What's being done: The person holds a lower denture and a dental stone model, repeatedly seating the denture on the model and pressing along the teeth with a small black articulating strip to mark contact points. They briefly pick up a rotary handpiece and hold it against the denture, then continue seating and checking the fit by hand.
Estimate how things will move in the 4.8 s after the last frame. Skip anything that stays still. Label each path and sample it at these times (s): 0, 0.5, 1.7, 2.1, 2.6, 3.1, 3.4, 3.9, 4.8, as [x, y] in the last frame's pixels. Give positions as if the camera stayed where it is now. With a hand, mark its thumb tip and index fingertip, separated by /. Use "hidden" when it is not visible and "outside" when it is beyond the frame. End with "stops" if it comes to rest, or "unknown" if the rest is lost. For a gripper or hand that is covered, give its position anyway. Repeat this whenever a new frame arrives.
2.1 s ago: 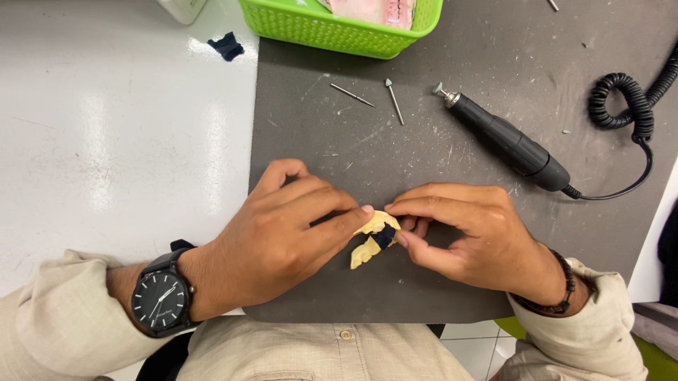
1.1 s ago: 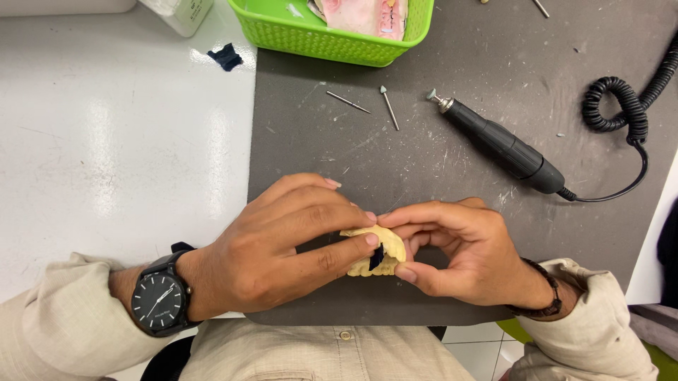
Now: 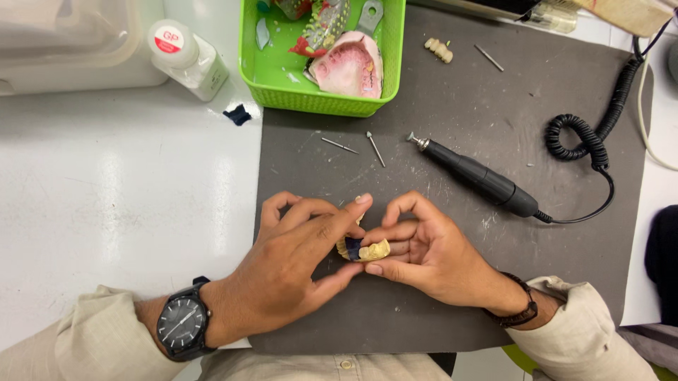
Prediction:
yellow dental arch model: [358, 243] [356, 236] [353, 245] [351, 229] [349, 217] [345, 211] [343, 218] [346, 220] [346, 223]
dark articulating paper strip: [353, 248] hidden [368, 264] [364, 250] [363, 243] hidden hidden hidden [360, 250]
left hand: [354, 279]/[363, 200] [340, 272]/[374, 236] [342, 295]/[355, 269] [343, 276]/[354, 255] [341, 264]/[349, 245] [346, 264]/[354, 241] [329, 269]/[350, 253] [330, 271]/[352, 252] [336, 268]/[354, 249]
right hand: [377, 263]/[382, 222] [386, 266]/[383, 242] [381, 283]/[381, 265] [375, 268]/[373, 251] [377, 255]/[383, 237] [371, 253]/[375, 234] [365, 266]/[364, 246] stops

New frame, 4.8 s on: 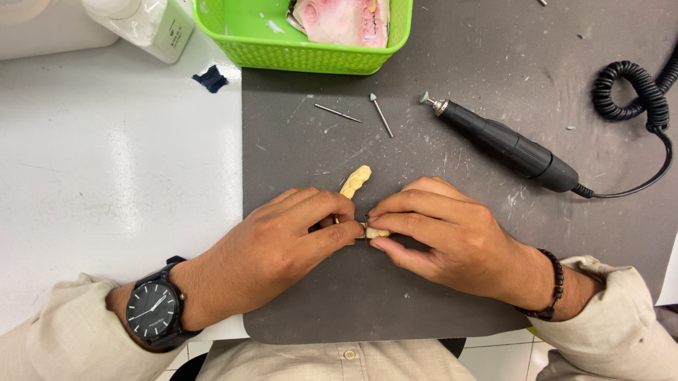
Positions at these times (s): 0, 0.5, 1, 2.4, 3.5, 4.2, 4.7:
yellow dental arch model: [350, 199] [365, 238] [351, 202] [350, 199] [351, 200] [349, 203] [349, 210]
left hand: [339, 248]/[358, 228] [356, 267]/[362, 233] [336, 253]/[353, 235] [347, 248]/[355, 232] [346, 249]/[358, 234] [339, 256]/[358, 235] [344, 259]/[357, 239]
right hand: [377, 243]/[374, 223] [387, 250]/[392, 228] [376, 246]/[376, 230] stops

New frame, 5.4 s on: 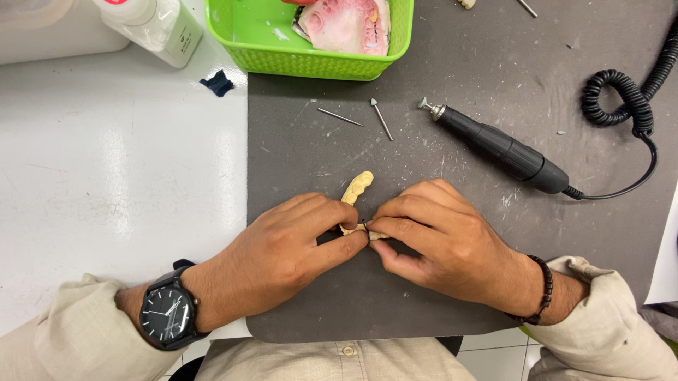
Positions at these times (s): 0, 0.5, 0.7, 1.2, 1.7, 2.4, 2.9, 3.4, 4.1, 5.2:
yellow dental arch model: [351, 203] [352, 204] [352, 203] [356, 207] [371, 222] [364, 214] [358, 190] [372, 207] [372, 210] [363, 218]
dark articulating paper strip: [367, 230] [369, 231] [370, 231] [373, 232] [380, 245] [378, 239] [372, 220] [376, 187] [378, 194] [375, 246]
small ivory tooth crown: [374, 235] [377, 235] [379, 235] [382, 236] hidden hidden [380, 218] [384, 189] [385, 195] [380, 242]
left hand: [340, 256]/[360, 238] [348, 256]/[360, 239] [349, 256]/[358, 242] [353, 257]/[359, 241] [350, 275]/[352, 258] [352, 260]/[362, 239] [345, 237]/[365, 217] [354, 218]/[371, 182] [358, 221]/[372, 188] [350, 265]/[358, 249]
right hand: [380, 246]/[376, 231] [379, 249]/[377, 233] [380, 250]/[377, 233] [379, 247]/[390, 225] [384, 247]/[391, 230] [388, 249]/[389, 229] [384, 230]/[383, 198] [386, 215]/[394, 179] [382, 217]/[390, 192] [382, 250]/[387, 235]

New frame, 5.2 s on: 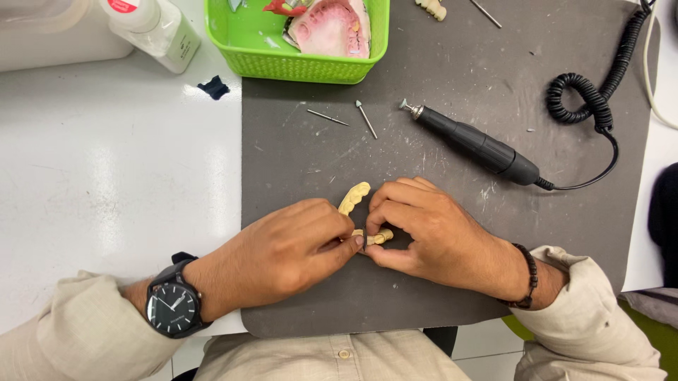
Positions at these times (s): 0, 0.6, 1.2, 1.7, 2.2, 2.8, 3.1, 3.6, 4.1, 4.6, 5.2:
yellow dental arch model: [353, 214] [358, 229] [348, 216] [351, 210] [341, 208] stops
dark articulating paper strip: [364, 240] [368, 250] [364, 237] [352, 217] stops
small ivory tooth crown: [371, 240] [370, 240] [369, 239] [378, 222] [372, 247] [341, 208] [326, 189] [345, 228] [360, 251] [356, 249] [349, 241]
black rotary handpiece: [475, 145] [475, 145] [475, 145] [475, 145] [475, 145] [475, 145] [471, 146] [445, 219] [431, 257] [435, 244] [436, 222]
left hand: [342, 263]/[349, 247] [336, 283]/[351, 258] [337, 263]/[354, 241] [345, 257]/[348, 235] [360, 270]/[371, 235] [346, 244]/[352, 222] [324, 200]/[331, 176] [346, 238]/[345, 216] [358, 263]/[360, 238] [357, 268]/[359, 239] [350, 257]/[351, 230]
right hand: [372, 249]/[377, 233] [372, 259]/[377, 239] [371, 256]/[371, 231] [382, 232]/[377, 211] [379, 250]/[370, 233] [394, 213]/[408, 190] [425, 152]/[442, 103] [385, 205]/[404, 196] [370, 258]/[373, 241] [368, 252]/[381, 229] [375, 236]/[392, 219]

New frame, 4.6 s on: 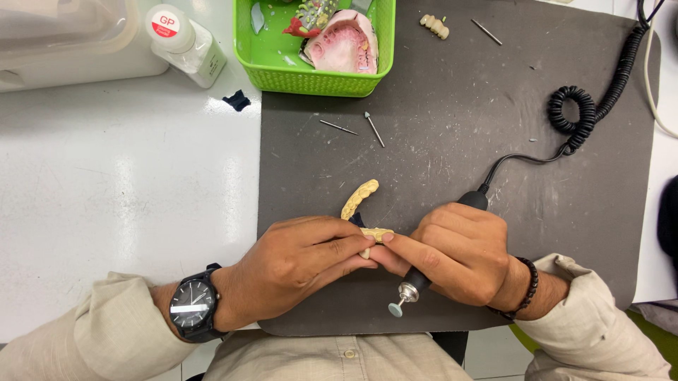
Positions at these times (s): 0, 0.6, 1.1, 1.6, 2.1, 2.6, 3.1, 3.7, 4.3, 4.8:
small ivory tooth crown: [364, 253] [358, 245] [340, 209] [330, 193] [339, 200] [355, 250] [361, 259] [358, 257] [355, 246] [351, 238]
black rotary handpiece: [440, 247] [442, 227] [509, 143] [485, 147] [474, 161] [435, 220] [436, 223] [443, 227] [441, 205] [435, 236]
left hand: [366, 271]/[368, 244] [359, 260]/[360, 235] [342, 219]/[343, 200] [337, 204]/[336, 179] [345, 208]/[343, 186] [355, 262]/[356, 235] [359, 274]/[363, 248] [361, 273]/[359, 249] [357, 258]/[357, 238] [353, 250]/[358, 226]
right hand: [377, 257]/[389, 234] [383, 241]/[400, 224] [473, 123]/[481, 128] [434, 133]/[442, 131] [411, 155]/[435, 156] [352, 270]/[410, 238] [349, 282]/[422, 250] [354, 296]/[419, 243] [356, 263]/[402, 210] [368, 238]/[373, 224]

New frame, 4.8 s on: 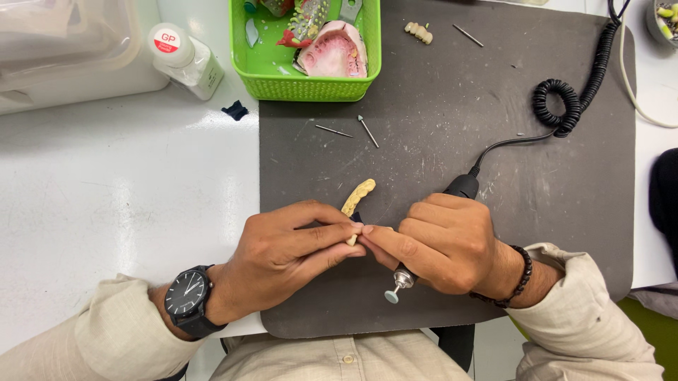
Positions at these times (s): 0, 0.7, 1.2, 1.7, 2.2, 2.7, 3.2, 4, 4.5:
black rotary handpiece: [432, 231] [452, 246] [440, 237] [431, 240] [431, 238] [433, 234] [441, 224] [442, 216] [438, 231]
right hand: [368, 239]/[372, 224] [383, 242]/[409, 225] [370, 237]/[382, 217] [361, 241]/[377, 236] [358, 244]/[376, 235] [359, 243]/[375, 230] [368, 230]/[387, 197] [379, 218]/[380, 198] [365, 240]/[378, 223]

